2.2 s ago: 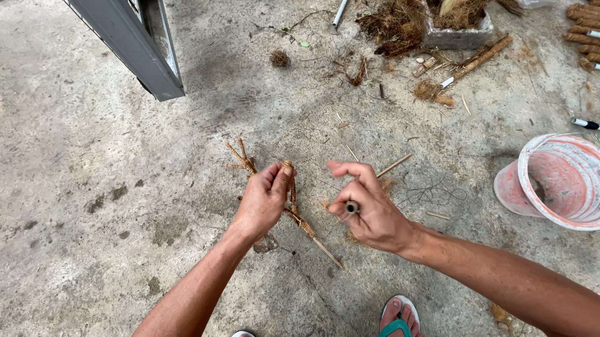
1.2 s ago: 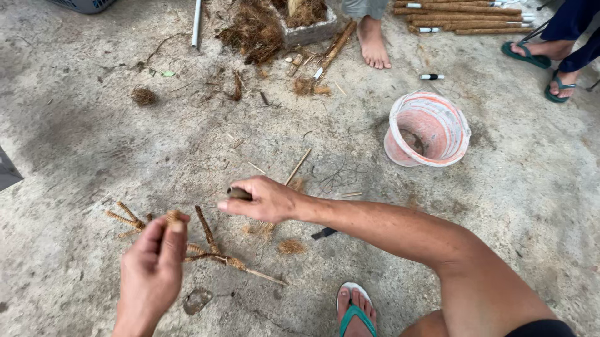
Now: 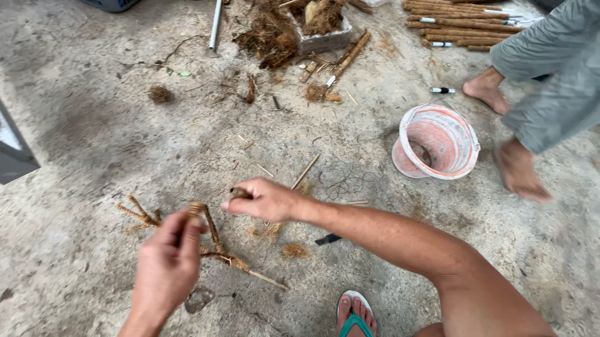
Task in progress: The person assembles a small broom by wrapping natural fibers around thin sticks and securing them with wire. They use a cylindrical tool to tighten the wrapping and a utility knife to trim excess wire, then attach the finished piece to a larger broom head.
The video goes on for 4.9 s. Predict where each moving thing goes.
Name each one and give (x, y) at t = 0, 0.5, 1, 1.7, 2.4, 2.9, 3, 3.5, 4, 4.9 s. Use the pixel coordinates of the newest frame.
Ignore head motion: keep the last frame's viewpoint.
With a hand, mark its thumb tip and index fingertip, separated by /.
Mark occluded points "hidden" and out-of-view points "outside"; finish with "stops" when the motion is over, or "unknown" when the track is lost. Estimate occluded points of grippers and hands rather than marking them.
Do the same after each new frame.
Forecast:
short fiber-wrapped stick: (189, 223) (167, 228) (194, 246) (347, 142) (188, 176) (190, 228) (196, 238) (178, 212) (202, 240) (202, 241)
bamboo tube spool with black wire: (241, 194) (193, 281) (234, 198) (398, 119) (252, 179) (233, 255) (229, 237) (241, 217) (239, 204) (238, 209)
left hand: (199, 226)/(203, 223) (177, 226)/(174, 223) (199, 247)/(196, 247) (350, 138)/(348, 136) (190, 171)/(187, 172) (200, 217)/(207, 222) (211, 228)/(215, 237) (185, 214)/(185, 215) (209, 242)/(215, 246) (204, 244)/(215, 250)
right hand: (227, 210)/(241, 216) (189, 268)/(206, 261) (220, 219)/(239, 218) (382, 116)/(410, 98) (235, 185)/(246, 188) (217, 236)/(226, 240) (215, 231)/(232, 228) (223, 231)/(240, 229) (225, 221)/(238, 217) (231, 222)/(237, 222)

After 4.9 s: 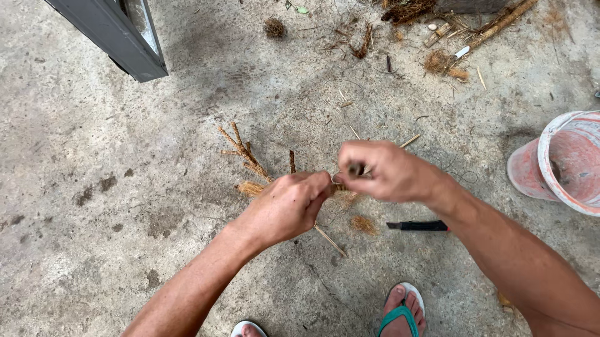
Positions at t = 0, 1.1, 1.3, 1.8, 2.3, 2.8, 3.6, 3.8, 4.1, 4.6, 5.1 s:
short fiber-wrapped stick: (314, 188) (332, 189) (320, 167) (324, 188) (320, 165) (313, 198) (322, 179) (312, 201) (339, 195) (325, 181) (348, 207)
bamboo tube spool with black wire: (356, 169) (361, 161) (350, 176) (358, 181) (352, 174) (345, 211) (328, 234) (341, 210) (362, 166) (325, 220) (367, 163)
left hand: (315, 192)/(323, 200) (327, 198)/(329, 200) (320, 174)/(321, 172) (328, 197)/(331, 202) (318, 174)/(318, 168) (323, 199)/(326, 184) (319, 181)/(307, 161) (323, 200)/(326, 185) (330, 204)/(327, 180) (322, 189)/(324, 175) (342, 215)/(346, 213)
right hand: (344, 180)/(351, 181) (349, 176)/(364, 180) (337, 186)/(344, 193) (351, 189)/(359, 188) (344, 180)/(344, 190) (335, 211)/(343, 209) (331, 238)/(337, 218) (336, 217)/(343, 210) (351, 184)/(364, 181) (330, 226)/(336, 211) (358, 191)/(369, 183)

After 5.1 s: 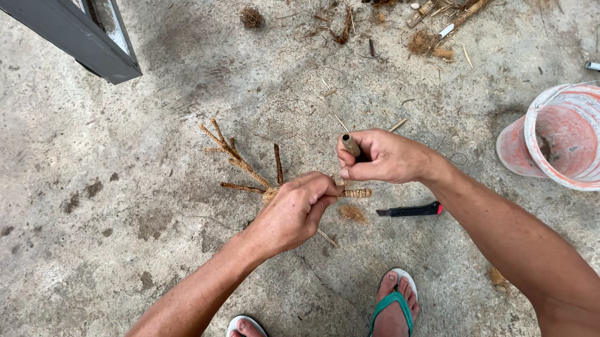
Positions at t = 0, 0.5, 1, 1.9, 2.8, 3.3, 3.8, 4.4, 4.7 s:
short fiber-wrapped stick: (335, 193) (317, 163) (316, 162) (348, 216) (304, 147) (286, 165) (283, 167) (282, 129) (287, 136)
bamboo tube spool with black wire: (352, 146) (343, 172) (328, 205) (334, 149) (344, 169) (340, 134) (322, 145) (301, 165) (312, 150)
left hand: (329, 201)/(333, 198) (317, 171)/(311, 158) (310, 168)/(313, 168) (346, 220)/(358, 203) (304, 153)/(275, 110) (307, 155)/(293, 113) (303, 167)/(311, 128) (281, 136)/(250, 93) (289, 143)/(263, 100)
right hand: (344, 175)/(355, 166) (340, 170)/(333, 180) (331, 209)/(328, 205) (320, 156)/(333, 169) (339, 168)/(328, 174) (352, 132)/(346, 123) (322, 144)/(320, 116) (307, 186)/(308, 137) (314, 165)/(303, 150)

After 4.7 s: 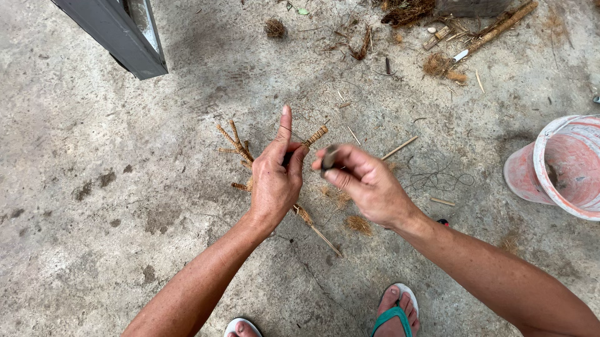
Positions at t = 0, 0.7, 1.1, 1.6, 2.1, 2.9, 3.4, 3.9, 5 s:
short fiber-wrapped stick: (305, 145) (293, 168) (290, 165) (285, 130) (282, 134) (294, 139) (314, 171) (339, 219) (334, 218)
bamboo tube spool with black wire: (328, 160) (342, 136) (316, 159) (367, 160) (416, 165) (377, 175) (383, 210) (406, 245) (438, 205)
black utility knife with red end: (442, 222) (442, 222) (442, 222) (442, 222) (442, 222) (442, 222) (442, 222) (442, 222) (470, 189)
left hand: (305, 151)/(285, 109) (315, 171)/(328, 134) (309, 156)/(303, 117) (287, 136)/(275, 105) (280, 134)/(288, 131) (298, 138)/(309, 136) (316, 169)/(323, 173) (342, 221)/(345, 221) (337, 216)/(337, 213)
right hand: (328, 174)/(319, 159) (331, 157)/(329, 126) (319, 181)/(317, 136) (352, 180)/(354, 170) (371, 156)/(391, 170) (344, 174)/(371, 197) (347, 223)/(361, 243) (387, 264)/(392, 255) (441, 270)/(428, 262)

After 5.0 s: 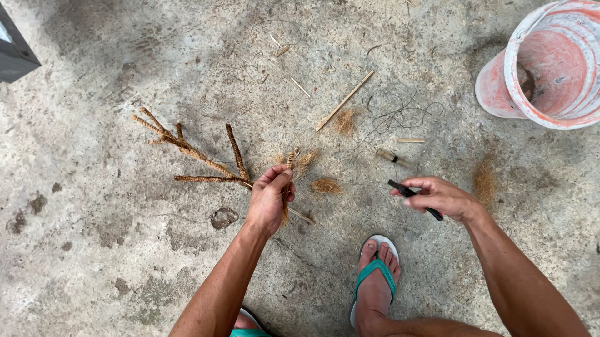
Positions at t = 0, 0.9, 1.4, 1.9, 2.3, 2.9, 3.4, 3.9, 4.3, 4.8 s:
short fiber-wrapped stick: (288, 175) (281, 173) (274, 171) (273, 169) (279, 173) (301, 175) (304, 175) (309, 173) (310, 172) (304, 174)
black utility knife with red end: (415, 199) (401, 178) (412, 205) (403, 212) (406, 184) (349, 180) (348, 177) (348, 177) (348, 175) (357, 173)
left hand: (290, 174)/(290, 169) (282, 171)/(282, 167) (275, 168)/(276, 164) (273, 166)/(274, 162) (277, 171)/(279, 167) (303, 179)/(297, 171) (305, 181)/(299, 176) (312, 180)/(302, 174) (312, 181)/(307, 181) (307, 180)/(301, 186)
right hand: (408, 203)/(396, 194) (423, 160)/(398, 164) (406, 178)/(399, 163) (402, 221)/(391, 188) (411, 184)/(402, 174) (333, 200)/(329, 171) (330, 196)/(326, 167) (334, 195)/(330, 165) (333, 193)/(329, 163) (349, 184)/(348, 160)

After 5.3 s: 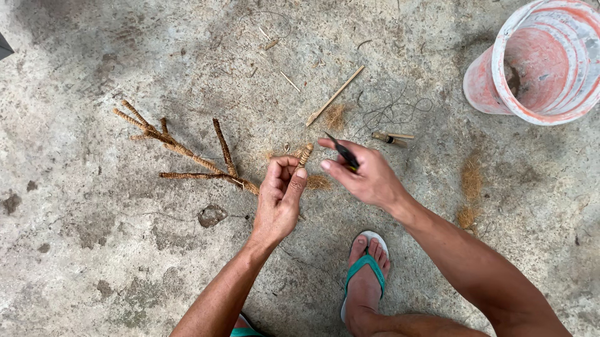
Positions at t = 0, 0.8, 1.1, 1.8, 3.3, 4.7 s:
short fiber-wrapped stick: (301, 167) (300, 162) (299, 163) (301, 165) (307, 164) (326, 175)
black utility knife with red end: (347, 156) (337, 212) (359, 193) (354, 177) (349, 174) (357, 168)
left hand: (303, 171)/(301, 165) (298, 163)/(303, 158) (298, 165)/(304, 157) (300, 169)/(304, 158) (309, 175)/(311, 163) (318, 181)/(314, 182)
right hand: (327, 168)/(322, 150) (340, 200)/(328, 198) (342, 205)/(337, 176) (334, 194)/(325, 165) (326, 186)/(327, 155) (338, 171)/(328, 164)

